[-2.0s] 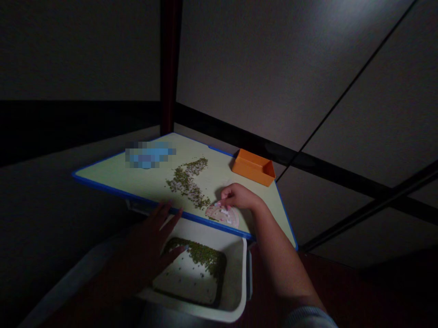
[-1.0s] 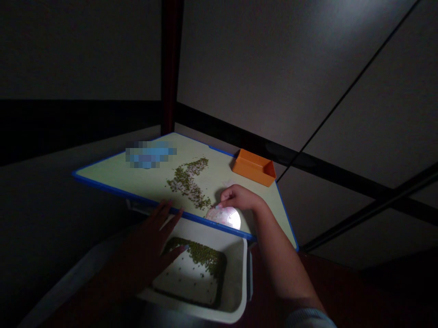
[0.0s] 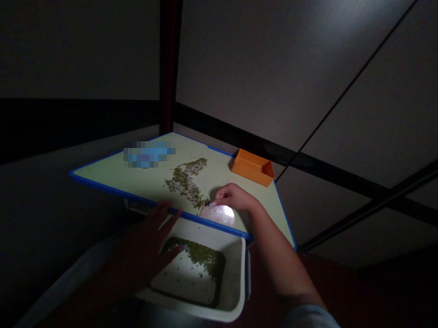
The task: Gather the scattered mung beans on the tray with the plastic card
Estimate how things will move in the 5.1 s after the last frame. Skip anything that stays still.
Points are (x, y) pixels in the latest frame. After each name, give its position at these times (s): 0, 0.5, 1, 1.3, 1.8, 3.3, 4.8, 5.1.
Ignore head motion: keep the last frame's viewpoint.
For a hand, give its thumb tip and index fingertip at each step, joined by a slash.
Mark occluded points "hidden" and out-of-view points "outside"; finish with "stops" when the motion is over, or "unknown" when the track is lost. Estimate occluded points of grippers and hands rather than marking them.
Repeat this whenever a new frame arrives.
pink translucent semicircular plastic card: (218, 215) (214, 211) (224, 201) (227, 210) (230, 208) (232, 206) (228, 206) (231, 200)
right hand: (209, 208)/(217, 208) (205, 204)/(216, 205) (218, 192)/(228, 196) (225, 204)/(229, 205) (225, 201)/(229, 202) (231, 198)/(235, 200) (226, 198)/(231, 201) (230, 192)/(235, 196)

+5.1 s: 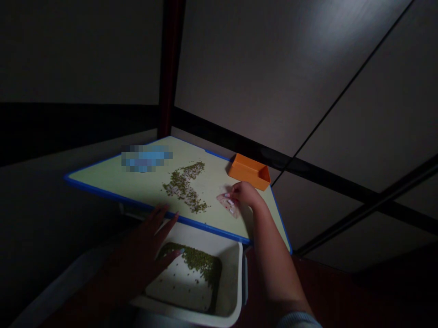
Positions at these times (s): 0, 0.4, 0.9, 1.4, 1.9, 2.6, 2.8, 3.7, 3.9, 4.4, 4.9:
pink translucent semicircular plastic card: (229, 204) (226, 199) (210, 197) (217, 206) (225, 208) (233, 214) stops
right hand: (227, 197)/(232, 200) (226, 190)/(230, 195) (209, 189)/(212, 192) (211, 199)/(215, 201) (219, 201)/(226, 202) (225, 208)/(230, 208) stops

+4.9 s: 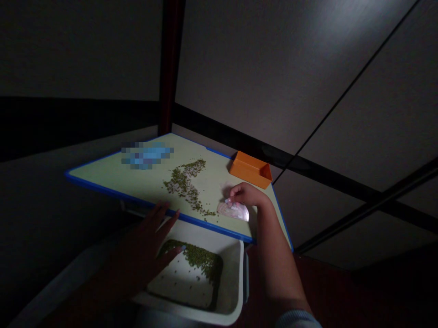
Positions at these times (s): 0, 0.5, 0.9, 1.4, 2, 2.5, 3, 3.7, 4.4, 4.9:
pink translucent semicircular plastic card: (233, 210) (234, 211) (232, 212) (234, 213) (234, 213) (233, 217) (233, 216) (227, 218) (231, 209) (230, 206)
right hand: (227, 203)/(231, 205) (227, 205)/(231, 206) (226, 204)/(231, 206) (227, 206)/(231, 208) (226, 206)/(231, 208) (226, 212)/(230, 212) (227, 210)/(231, 210) (223, 212)/(229, 211) (228, 202)/(233, 204) (227, 197)/(233, 200)

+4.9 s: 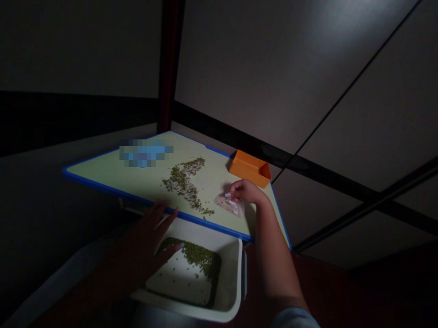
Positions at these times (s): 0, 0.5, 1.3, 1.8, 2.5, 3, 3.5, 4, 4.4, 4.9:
pink translucent semicircular plastic card: (229, 204) (229, 204) (230, 193) (228, 200) (228, 210) (231, 220) (234, 214) (236, 208) (233, 202) (232, 197)
right hand: (226, 196)/(232, 199) (227, 196)/(231, 199) (231, 186)/(236, 190) (226, 192)/(231, 195) (223, 203)/(229, 204) (224, 214)/(229, 213) (229, 208)/(234, 208) (233, 201)/(236, 203) (232, 196)/(236, 197) (232, 189)/(236, 193)

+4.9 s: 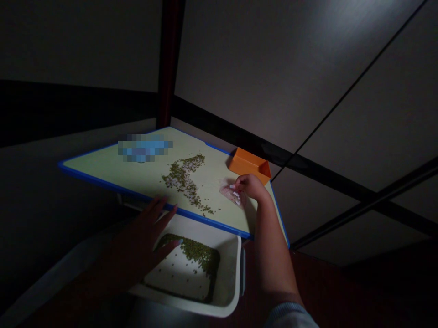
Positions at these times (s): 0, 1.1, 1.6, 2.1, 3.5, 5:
pink translucent semicircular plastic card: (231, 194) (230, 211) (229, 209) (229, 208) (229, 209) (227, 206)
right hand: (231, 187)/(235, 191) (225, 205)/(230, 205) (224, 203)/(229, 202) stops

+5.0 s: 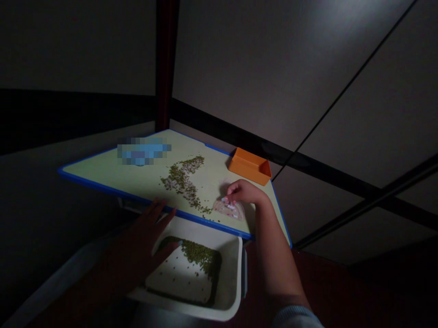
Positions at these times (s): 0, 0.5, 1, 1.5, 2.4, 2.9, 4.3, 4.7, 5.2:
pink translucent semicircular plastic card: (227, 207) (227, 201) (223, 202) (227, 202) (227, 209) (228, 215) (226, 218) stops
right hand: (224, 201)/(229, 203) (225, 192)/(230, 195) (220, 195)/(227, 198) (225, 195)/(230, 198) (220, 202)/(225, 203) (222, 207)/(226, 207) (221, 211)/(226, 212) (221, 208)/(226, 209) (217, 211)/(224, 210)

